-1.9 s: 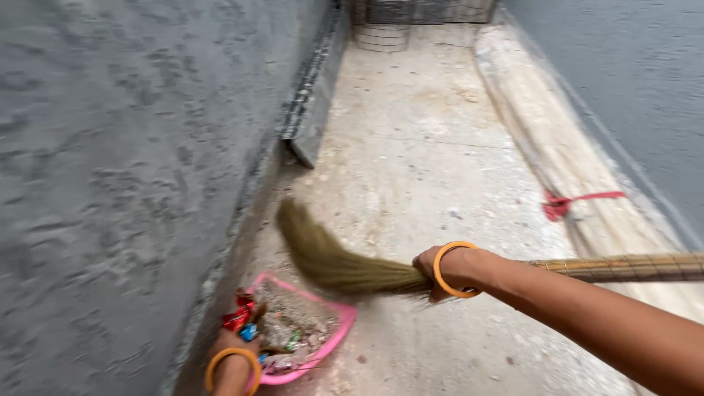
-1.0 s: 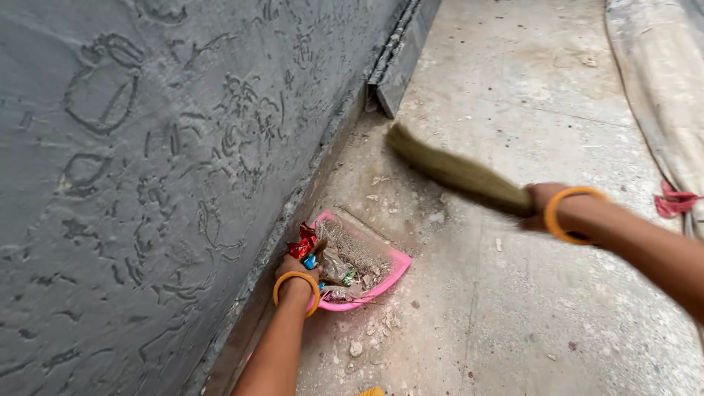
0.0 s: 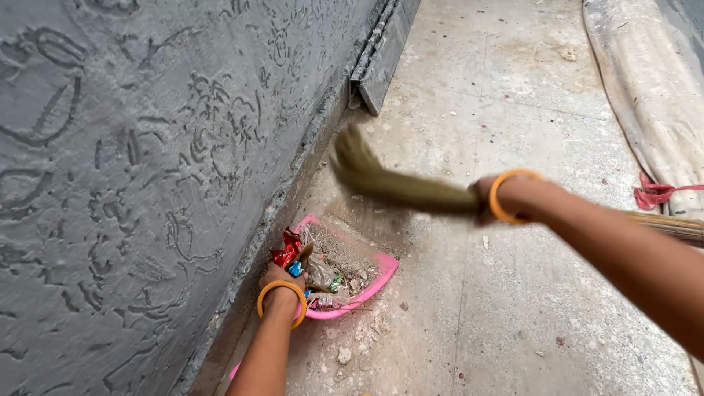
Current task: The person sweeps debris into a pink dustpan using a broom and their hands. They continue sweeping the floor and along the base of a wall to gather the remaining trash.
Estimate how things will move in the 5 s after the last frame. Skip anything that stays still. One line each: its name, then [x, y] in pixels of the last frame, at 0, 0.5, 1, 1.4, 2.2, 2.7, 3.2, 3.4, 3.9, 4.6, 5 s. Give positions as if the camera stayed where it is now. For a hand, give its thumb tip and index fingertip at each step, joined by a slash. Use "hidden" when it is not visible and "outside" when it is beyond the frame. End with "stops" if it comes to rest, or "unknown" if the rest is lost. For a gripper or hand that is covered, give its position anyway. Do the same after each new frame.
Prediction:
grass broom: [456, 200] [539, 231] [552, 293] [537, 306] [522, 245] [513, 206] [529, 183] [528, 164] [506, 80] [514, 73] [489, 77]
pink plastic dustpan: [337, 271] [335, 277] [341, 279] [327, 287] [339, 274] stops
bunch of colorful foil wrappers: [292, 257] [288, 261] [295, 264] [291, 260] [308, 250] [339, 255] stops
left hand: [305, 276]/[277, 272] [304, 279]/[275, 275] [308, 285]/[280, 276] [307, 280]/[275, 273] [329, 257]/[275, 235] [482, 220]/[482, 172] [427, 195]/[427, 172] [359, 182]/[355, 171] [334, 180]/[318, 174] [299, 217]/[303, 244] [293, 239]/[298, 241]
right hand: [484, 229]/[482, 214] [601, 268]/[568, 242] [595, 324]/[580, 300] [607, 345]/[582, 307] unknown

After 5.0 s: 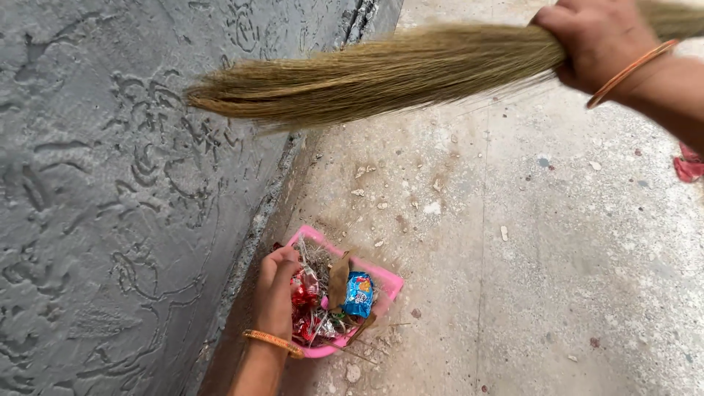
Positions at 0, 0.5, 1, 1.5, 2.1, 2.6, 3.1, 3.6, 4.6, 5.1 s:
grass broom: [495, 58] [490, 106] [495, 131] [510, 126] [498, 122] [507, 93] [495, 107] [490, 121] [480, 146] [477, 162]
pink plastic dustpan: [334, 295] [334, 295] [334, 295] [334, 295] [334, 295] [334, 295] [334, 295] [334, 295] [343, 279] [345, 280]
bunch of colorful foil wrappers: [323, 297] [323, 297] [323, 297] [323, 297] [323, 297] [323, 297] [323, 297] [353, 256] [321, 264] [313, 260]
left hand: [286, 253]/[293, 253] [283, 246]/[269, 222] [379, 151]/[382, 133] [322, 213]/[304, 205] [301, 237]/[289, 231] [277, 257]/[273, 262] [344, 217]/[324, 220] [388, 292]/[353, 258] [317, 269]/[314, 264] [315, 280]/[285, 262]
right hand: [546, 47]/[539, 32] [518, 96]/[513, 90] [520, 123]/[510, 115] [522, 119]/[515, 109] [498, 113]/[495, 104] [540, 87]/[532, 82] [535, 107]/[522, 87] [527, 119]/[513, 103] [510, 137]/[499, 131] [500, 157]/[489, 149]

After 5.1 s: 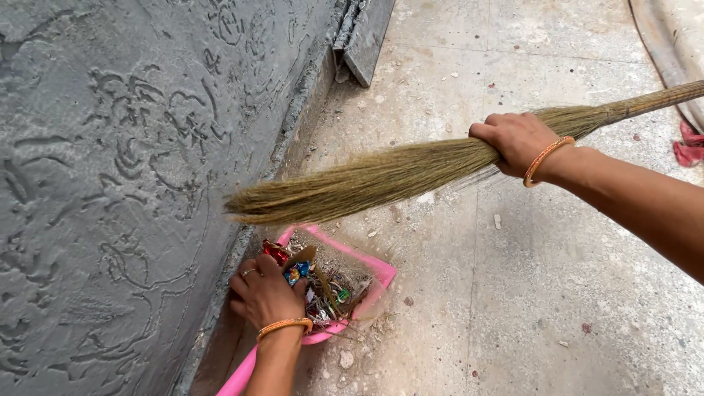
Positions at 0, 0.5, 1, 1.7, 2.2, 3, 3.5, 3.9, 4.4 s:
grass broom: [468, 155] [467, 160] [458, 134] [474, 152] [480, 90] [478, 85] [477, 139] [509, 143] [492, 80]
pink plastic dustpan: [328, 284] [329, 284] [333, 285] [333, 292] [331, 294] [335, 291] [338, 288] [347, 295] [339, 289]
bunch of colorful foil wrappers: [288, 266] [289, 267] [293, 271] [290, 282] [289, 284] [293, 282] [293, 286] [302, 305] [296, 289]
left hand: [301, 282]/[269, 264] [303, 282]/[262, 268] [308, 287]/[264, 273] [304, 297]/[263, 286] [305, 298]/[264, 286] [309, 297]/[267, 286] [309, 309]/[267, 295] stops
right hand: [492, 149]/[480, 141] [482, 156]/[472, 146] [470, 136]/[463, 134] [452, 166]/[448, 164] [505, 119]/[509, 114] [496, 109]/[501, 105] [495, 159]/[490, 153] [499, 144]/[493, 140] [512, 105]/[511, 107]

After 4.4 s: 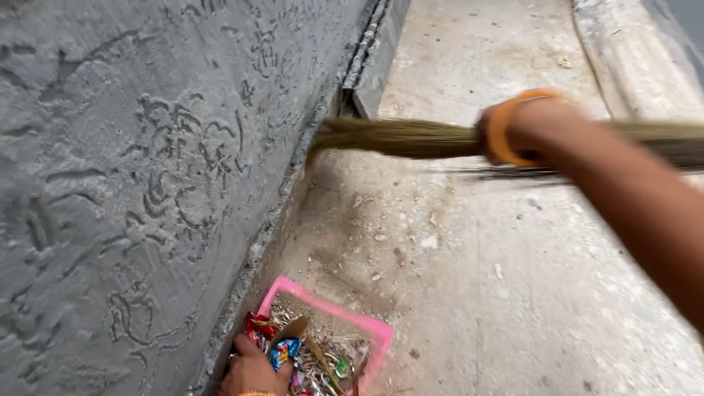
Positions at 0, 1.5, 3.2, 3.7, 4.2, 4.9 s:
grass broom: [479, 141] [588, 200] [573, 285] [586, 252] [537, 294] [561, 298]
bunch of colorful foil wrappers: [276, 342] [286, 334] hidden hidden [278, 319] [280, 323]
left hand: [288, 366]/[241, 348] [296, 354]/[252, 342] unknown
right hand: [498, 165]/[496, 167] [545, 221]/[547, 222] [507, 276]/[506, 267] [492, 247]/[492, 237] [453, 290]/[451, 281] [473, 303]/[480, 294]

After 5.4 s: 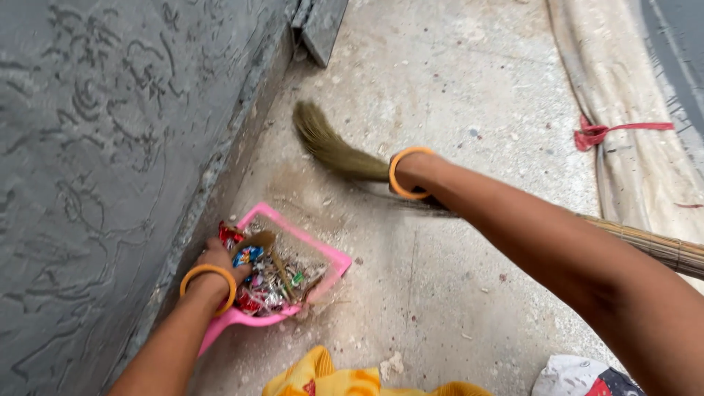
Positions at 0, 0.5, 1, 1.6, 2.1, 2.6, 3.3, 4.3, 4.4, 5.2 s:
grass broom: [462, 192] [459, 122] [439, 167] [457, 190] [495, 215] [478, 177] [446, 198] [467, 221] [464, 219] [446, 203]
pink plastic dustpan: [283, 266] [282, 265] [276, 272] [287, 275] [287, 278] [285, 277] [289, 273] [273, 240] [278, 249] [266, 308]
bunch of colorful foil wrappers: [242, 249] [239, 253] [231, 263] [243, 257] [246, 263] [242, 264] [241, 264] [228, 251] [231, 256] [215, 300]
left hand: [247, 271]/[214, 247] [248, 275]/[211, 255] [240, 287]/[201, 269] [252, 279]/[210, 261] [252, 283]/[217, 265] [251, 284]/[217, 268] [249, 282]/[221, 269] [239, 264]/[214, 254] [239, 267]/[214, 250] [228, 318]/[193, 311]
right hand: [402, 186]/[408, 184] [425, 141]/[427, 139] [419, 188]/[412, 190] [415, 225]/[418, 218] [441, 231]/[446, 231] [463, 194]/[454, 195] [410, 202]/[408, 196] [414, 218]/[413, 215] [412, 217]/[408, 214] [401, 247]/[396, 242]

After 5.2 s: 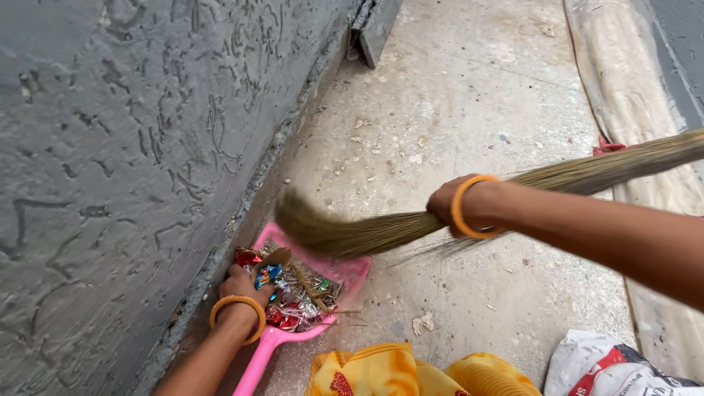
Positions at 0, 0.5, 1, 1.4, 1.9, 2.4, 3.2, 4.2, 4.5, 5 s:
grass broom: [506, 192] [492, 188] [517, 175] [487, 220] [488, 193] [529, 202] [578, 255] [485, 219] [470, 197] [478, 230]
pink plastic dustpan: [306, 284] [305, 283] [302, 288] [300, 295] [298, 296] [305, 292] [281, 276] [275, 305] [275, 310] [268, 321]
bunch of colorful foil wrappers: [261, 270] [257, 271] [254, 279] [253, 281] [251, 282] [261, 279] [234, 268] [232, 291] [226, 300] [218, 314]
left hand: [271, 288]/[239, 277] [266, 291]/[233, 280] [265, 299]/[236, 286] [263, 299]/[230, 289] [262, 301]/[229, 293] [270, 297]/[238, 284] [246, 285]/[211, 278] [240, 314]/[209, 301] [233, 324]/[204, 312] [226, 336]/[198, 325]
right hand: [459, 229]/[451, 226] [427, 203]/[437, 203] [530, 190]/[531, 189] [481, 237]/[470, 235] [449, 222]/[442, 227] [459, 222]/[456, 222] [469, 232]/[470, 231] [432, 238]/[429, 236] [431, 217]/[423, 208] [431, 253]/[428, 251]

